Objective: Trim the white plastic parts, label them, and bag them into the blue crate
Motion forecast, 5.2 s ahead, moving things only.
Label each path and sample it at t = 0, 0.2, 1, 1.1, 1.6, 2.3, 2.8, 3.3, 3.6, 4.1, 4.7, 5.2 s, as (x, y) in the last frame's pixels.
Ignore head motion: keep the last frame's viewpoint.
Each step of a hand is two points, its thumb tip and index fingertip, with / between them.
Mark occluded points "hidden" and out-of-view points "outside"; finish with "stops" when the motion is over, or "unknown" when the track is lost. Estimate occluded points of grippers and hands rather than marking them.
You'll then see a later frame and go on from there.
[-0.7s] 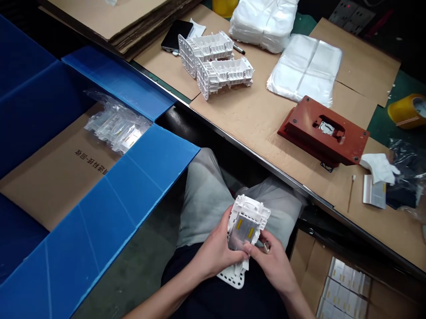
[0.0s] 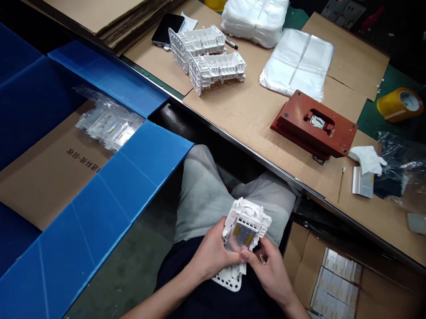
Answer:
white plastic frame part: (241, 242) (240, 242) (243, 242) (243, 242) (237, 242) (244, 238) (246, 238) (244, 240) (231, 231) (224, 207) (241, 222) (242, 233)
silver label with yellow strips: (242, 237) (241, 237) (243, 238) (244, 239) (239, 238) (243, 240) (242, 244) (240, 243) (232, 225) (215, 206) (233, 216) (243, 228)
black fan-shaped sticker: (319, 160) (319, 160) (319, 160) (319, 160) (319, 160) (319, 160) (319, 160) (319, 160) (319, 160) (319, 155) (285, 186) (268, 203)
small trimming knife: (263, 258) (260, 258) (265, 259) (265, 262) (257, 260) (272, 252) (270, 258) (264, 261) (274, 250) (292, 231) (314, 208) (293, 226)
left hand: (250, 257)/(241, 224) (248, 257)/(240, 229) (251, 258)/(241, 228) (252, 260)/(242, 229) (247, 256)/(238, 227) (249, 252)/(237, 210) (250, 250)/(237, 207) (247, 249)/(242, 218) (242, 233)/(228, 199) (228, 198)/(220, 191) (244, 224)/(241, 191) (256, 241)/(247, 205)
right hand: (243, 248)/(243, 235) (243, 247)/(243, 237) (245, 250)/(246, 242) (246, 253)/(246, 243) (243, 249)/(241, 234) (251, 239)/(249, 228) (249, 245)/(247, 229) (248, 246)/(245, 232) (283, 216)/(276, 204) (326, 162)/(325, 162) (293, 194)/(290, 193) (276, 209)/(272, 204)

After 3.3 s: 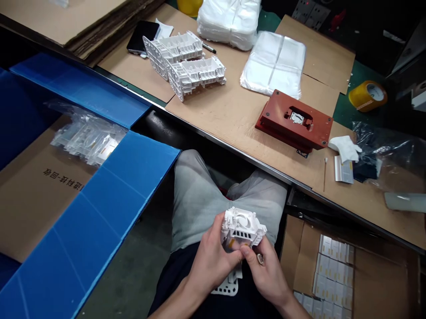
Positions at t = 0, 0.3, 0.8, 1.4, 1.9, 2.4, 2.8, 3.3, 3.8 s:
white plastic frame part: (240, 241) (226, 234) (216, 211) (233, 223) (236, 234) (224, 214) (222, 213) (223, 207) (227, 216)
silver label with yellow strips: (236, 245) (226, 228) (207, 211) (225, 219) (237, 229) (227, 211) (224, 211) hidden hidden
black fan-shaped sticker: (302, 153) (302, 153) (303, 149) (274, 183) (259, 201) (227, 232) (226, 232) (240, 236) (232, 217)
small trimming knife: (260, 259) (269, 246) (284, 225) (301, 200) (283, 220) (262, 248) (264, 235) (282, 244) (274, 234)
left hand: (243, 249)/(235, 220) (237, 234)/(221, 202) (218, 202)/(212, 195) (235, 225)/(231, 193) (249, 240)/(239, 206) (238, 207)/(227, 199) (235, 208)/(225, 195) (228, 212)/(220, 203) (233, 227)/(225, 210)
right hand: (244, 246)/(241, 233) (274, 212)/(266, 202) (309, 156)/(309, 155) (281, 189)/(278, 189) (267, 206)/(262, 201) (235, 250)/(226, 235) (241, 226)/(238, 233) (252, 236)/(254, 249) (246, 223)/(243, 238)

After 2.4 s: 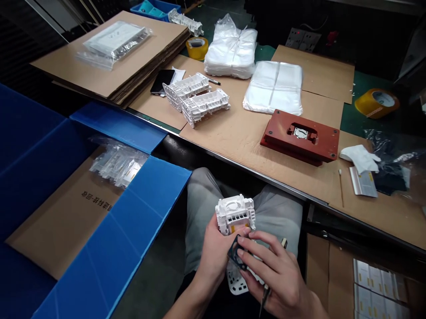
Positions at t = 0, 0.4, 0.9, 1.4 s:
black fan-shaped sticker: (238, 252) (237, 252) (251, 256) (241, 237)
small trimming knife: (275, 270) (277, 256) (296, 267) (286, 255)
left hand: (249, 226)/(238, 216) (246, 227)/(235, 213) (239, 230)/(231, 222) (244, 247)/(235, 229)
right hand: (248, 272)/(237, 255) (253, 245)/(250, 253) (264, 257)/(267, 272) (256, 243)/(255, 258)

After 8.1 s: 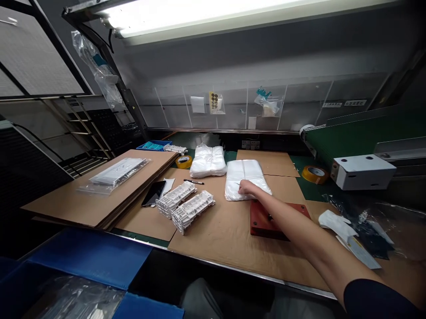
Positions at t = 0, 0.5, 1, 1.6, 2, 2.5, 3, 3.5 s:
clear plastic bag: hidden hidden (243, 256) outside outside outside outside outside
small trimming knife: hidden hidden (256, 293) outside outside outside outside outside
right hand: (235, 189)/(237, 187) (240, 177)/(242, 176) (238, 317)/(244, 309) outside outside outside outside outside

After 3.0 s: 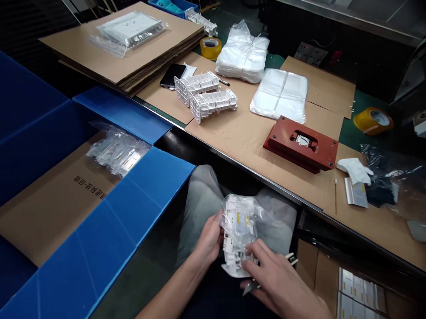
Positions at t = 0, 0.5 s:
white plastic frame part: (240, 236) (252, 232)
clear plastic bag: (256, 222) (244, 225)
small trimming knife: (269, 275) (280, 232)
left hand: (226, 208)/(234, 218) (242, 250)/(243, 260)
right hand: (249, 282)/(246, 274) (262, 230)/(260, 234)

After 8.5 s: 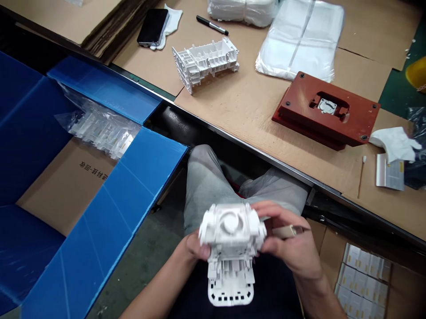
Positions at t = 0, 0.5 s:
white plastic frame part: (232, 248) (226, 200)
small trimming knife: (288, 231) (305, 221)
right hand: (262, 241)/(256, 212) (275, 219)/(272, 203)

